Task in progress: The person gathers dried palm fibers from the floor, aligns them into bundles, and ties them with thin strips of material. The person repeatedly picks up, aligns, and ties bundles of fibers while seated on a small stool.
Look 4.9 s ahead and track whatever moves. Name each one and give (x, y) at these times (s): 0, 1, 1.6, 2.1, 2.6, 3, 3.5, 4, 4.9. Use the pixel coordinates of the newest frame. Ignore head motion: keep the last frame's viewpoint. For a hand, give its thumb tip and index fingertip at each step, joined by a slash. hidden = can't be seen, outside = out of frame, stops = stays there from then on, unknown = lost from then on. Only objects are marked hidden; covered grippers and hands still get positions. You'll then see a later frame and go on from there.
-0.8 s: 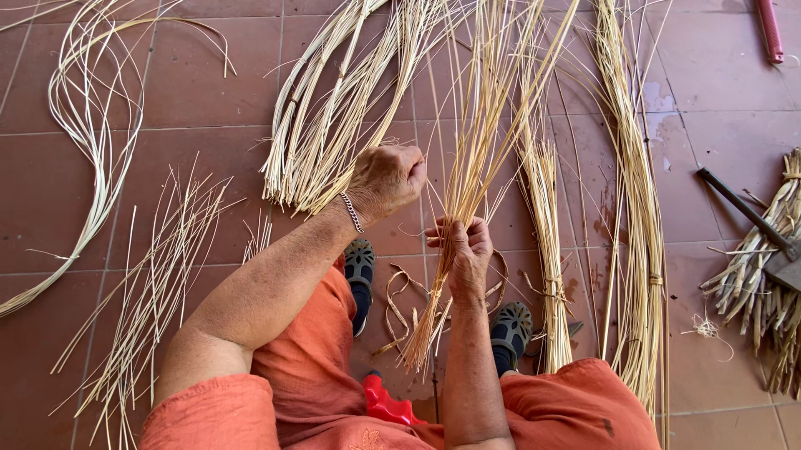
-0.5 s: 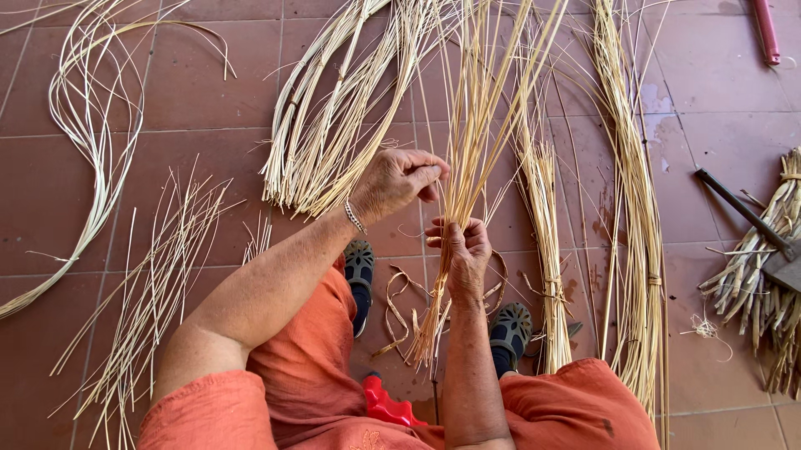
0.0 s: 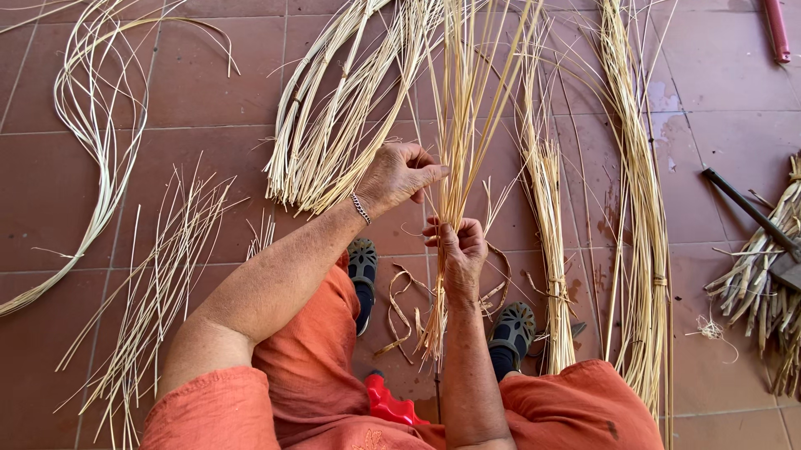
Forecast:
bundle of golden palm fibers: (458, 169) (450, 179) (434, 174) (445, 182) (474, 181) (499, 170) (507, 188) (492, 181) (467, 167)
single palm fiber strand: hidden (374, 134) (375, 140) (395, 138) (291, 121) (188, 239) (260, 262) hidden hidden
left hand: (443, 172)/(432, 176) (359, 84)/(361, 96) (363, 100)/(373, 76) (411, 142)/(412, 153) (250, 86)/(238, 70) (181, 192)/(176, 180) (266, 235)/(257, 223) (446, 214)/(435, 202) (465, 177)/(464, 159)
right hand: (447, 223)/(448, 224) (448, 228)/(444, 231) (435, 229)/(442, 233) (440, 227)/(438, 229) (466, 227)/(468, 231) (487, 215)/(493, 221) (500, 217)/(506, 218) (480, 224)/(473, 230) (473, 226)/(471, 229)

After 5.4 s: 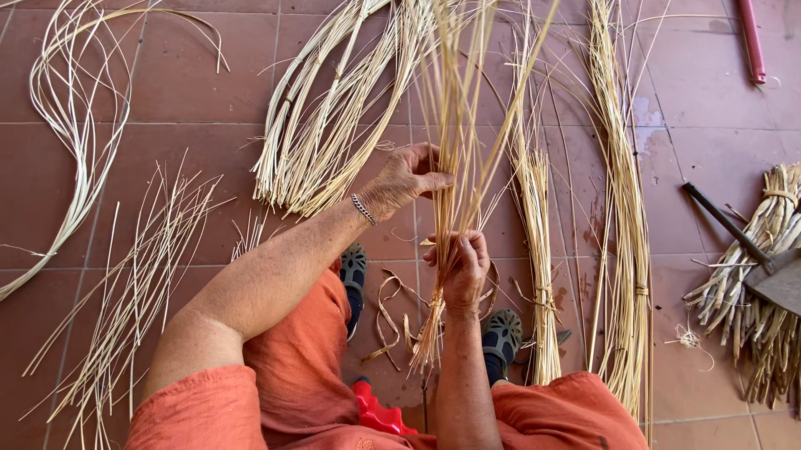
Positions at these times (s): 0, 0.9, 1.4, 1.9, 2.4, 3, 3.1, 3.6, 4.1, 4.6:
bundle of golden palm fibers: (453, 175) (454, 183) (455, 183) (449, 175) (462, 174) (444, 185) (446, 186) (475, 185) (484, 188) (464, 203)
single palm fiber strand: hidden hidden hidden hidden (437, 164) (350, 116) (327, 107) (96, 158) (156, 226) hidden
left hand: (452, 179)/(450, 168) (439, 176)/(449, 164) (438, 178)/(443, 168) (443, 181)/(430, 180) (433, 178)/(440, 176) (327, 68)/(334, 69) (290, 62)/(297, 60) (6, 134)/(18, 134) (187, 203)/(189, 205) (307, 203)/(307, 196)
right hand: (465, 237)/(460, 238) (469, 231)/(457, 233) (467, 234)/(455, 237) (453, 236)/(450, 237) (464, 231)/(459, 232) (452, 236)/(449, 239) (454, 235)/(451, 238) (472, 227)/(470, 231) (483, 224)/(488, 228) (457, 238)/(464, 245)

